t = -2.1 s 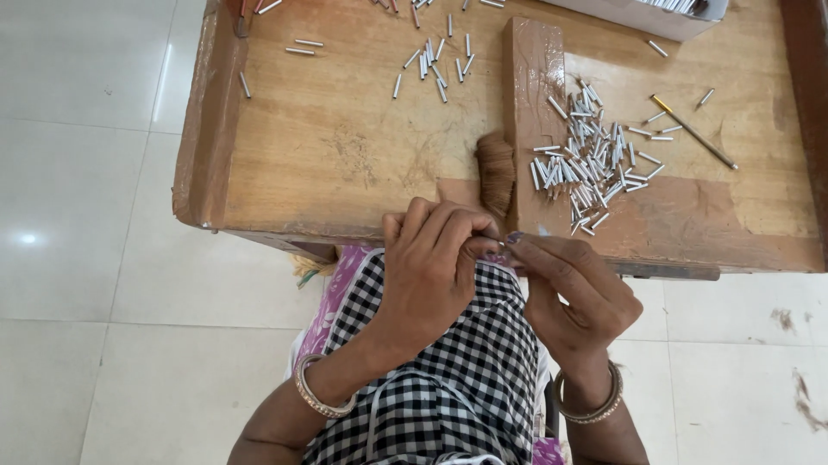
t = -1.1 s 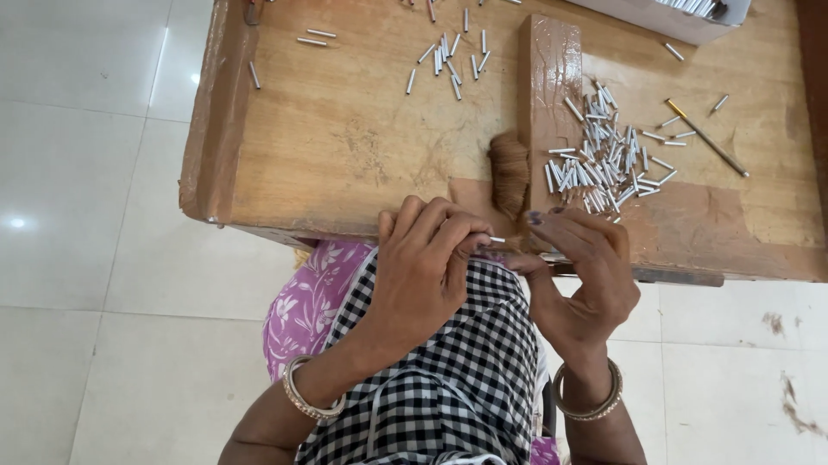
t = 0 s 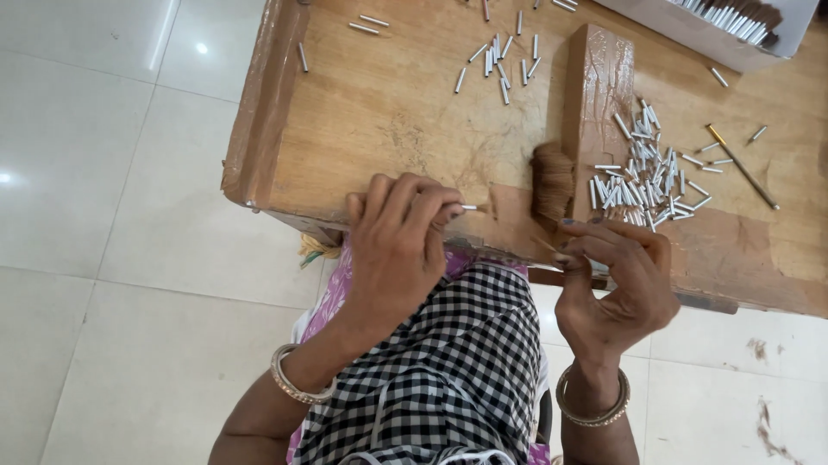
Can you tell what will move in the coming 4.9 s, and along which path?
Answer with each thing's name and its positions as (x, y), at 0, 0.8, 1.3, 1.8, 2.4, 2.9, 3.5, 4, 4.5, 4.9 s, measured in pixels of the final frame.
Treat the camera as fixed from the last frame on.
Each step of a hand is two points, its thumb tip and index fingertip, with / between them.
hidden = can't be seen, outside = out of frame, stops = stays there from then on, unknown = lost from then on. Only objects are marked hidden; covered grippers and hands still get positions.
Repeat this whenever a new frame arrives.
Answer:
small silver metal tube: (467, 208) (458, 206) (485, 233) (510, 250) (565, 236) hidden hidden hidden hidden hidden
small tuft of brown bristles: hidden hidden hidden hidden hidden hidden hidden (604, 229) (481, 195) (481, 195)
left hand: (437, 216)/(452, 202) (429, 217)/(442, 199) (472, 235)/(480, 224) (495, 241)/(497, 244) (525, 250)/(532, 210) (518, 154)/(519, 106) (534, 200)/(551, 150) (535, 206)/(548, 149) (542, 141)/(557, 98) (530, 180)/(549, 130)
right hand: (572, 244)/(563, 249) (517, 208)/(505, 186) (518, 237)/(506, 224) (533, 244)/(527, 240) (593, 241)/(595, 236) (548, 209)/(555, 155) (557, 189)/(543, 176) (603, 229)/(603, 220) (544, 259)/(563, 214) (538, 240)/(548, 206)

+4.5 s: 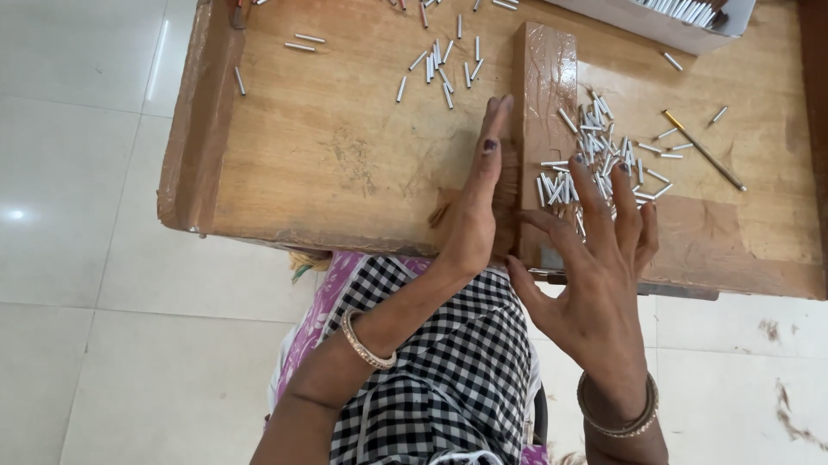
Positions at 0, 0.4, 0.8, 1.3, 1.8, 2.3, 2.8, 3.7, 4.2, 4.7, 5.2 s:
small silver metal tube: hidden hidden hidden hidden hidden hidden hidden hidden hidden (486, 249) (495, 275)
bunch of silver metal tubes: hidden hidden hidden hidden hidden hidden outside (385, 100) (364, 127) (354, 132) (354, 132)
bundle of brown bristles: (507, 191) (502, 184) stops
small tuft of brown bristles: hidden hidden hidden (512, 258) (522, 270) (519, 275) (581, 266) (569, 283) (550, 284) (509, 258) (503, 270)
left hand: (485, 148)/(503, 100) (471, 192)/(494, 136) (484, 243)/(494, 210) (494, 239)/(498, 205) (514, 276)/(511, 266) (512, 280)/(503, 267) (480, 41)/outside (409, 142)/(429, 96) (384, 190)/(375, 161) (459, 249)/(467, 237) (469, 260)/(478, 250)
right hand: (509, 267)/(521, 219) (500, 248)/(505, 213) (502, 236)/(509, 232) (525, 256)/(534, 253) (539, 260)/(538, 256) (539, 264)/(527, 262) (620, 272)/(617, 257) (598, 279)/(603, 283) (573, 282)/(577, 291) (533, 269)/(532, 266) (522, 264)/(522, 266)

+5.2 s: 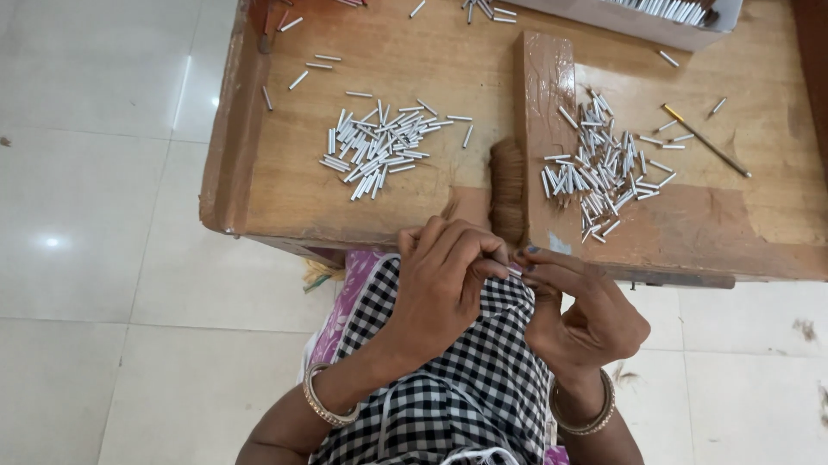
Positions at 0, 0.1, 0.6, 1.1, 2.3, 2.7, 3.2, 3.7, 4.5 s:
small silver metal tube: (512, 271) (509, 266) (495, 257) (497, 264) hidden hidden hidden hidden hidden
small tuft of brown bristles: (449, 207) (449, 207) (449, 207) (449, 207) (455, 211) (478, 249) hidden hidden hidden
left hand: (487, 259)/(495, 248) (480, 256)/(489, 240) (478, 256)/(485, 238) (475, 257)/(479, 246) (455, 221)/(442, 209) (460, 232)/(464, 229) (479, 241)/(480, 194) (503, 287)/(474, 219) (520, 248)/(515, 230)
right hand: (538, 261)/(538, 261) (540, 260)/(535, 263) (524, 261)/(513, 252) (522, 254)/(517, 244) (589, 227)/(655, 205) (571, 242)/(606, 233) (516, 236)/(528, 231) (510, 237)/(516, 229) (528, 253)/(541, 245)

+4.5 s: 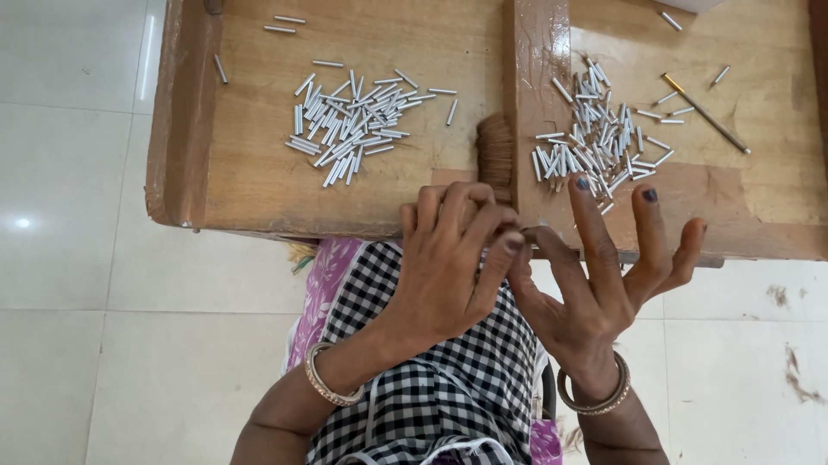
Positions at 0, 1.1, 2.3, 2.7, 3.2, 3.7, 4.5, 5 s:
small silver metal tube: hidden hidden (487, 243) (485, 242) (492, 254) (494, 263) (536, 193) (536, 193)
small tuft of brown bristles: (524, 235) (508, 246) (495, 243) hidden hidden hidden hidden hidden
left hand: (513, 239)/(508, 219) (401, 160)/(394, 152) (455, 236)/(467, 226) (449, 236)/(462, 224) (461, 245)/(472, 236) (472, 256)/(476, 257) (475, 233)/(479, 187) (488, 225)/(488, 206)
right hand: (521, 244)/(536, 235) (538, 243)/(524, 237) (518, 247)/(508, 230) (506, 244)/(497, 222) (526, 253)/(516, 244) (532, 264)/(521, 257) (497, 217)/(501, 205) (526, 241)/(539, 233)

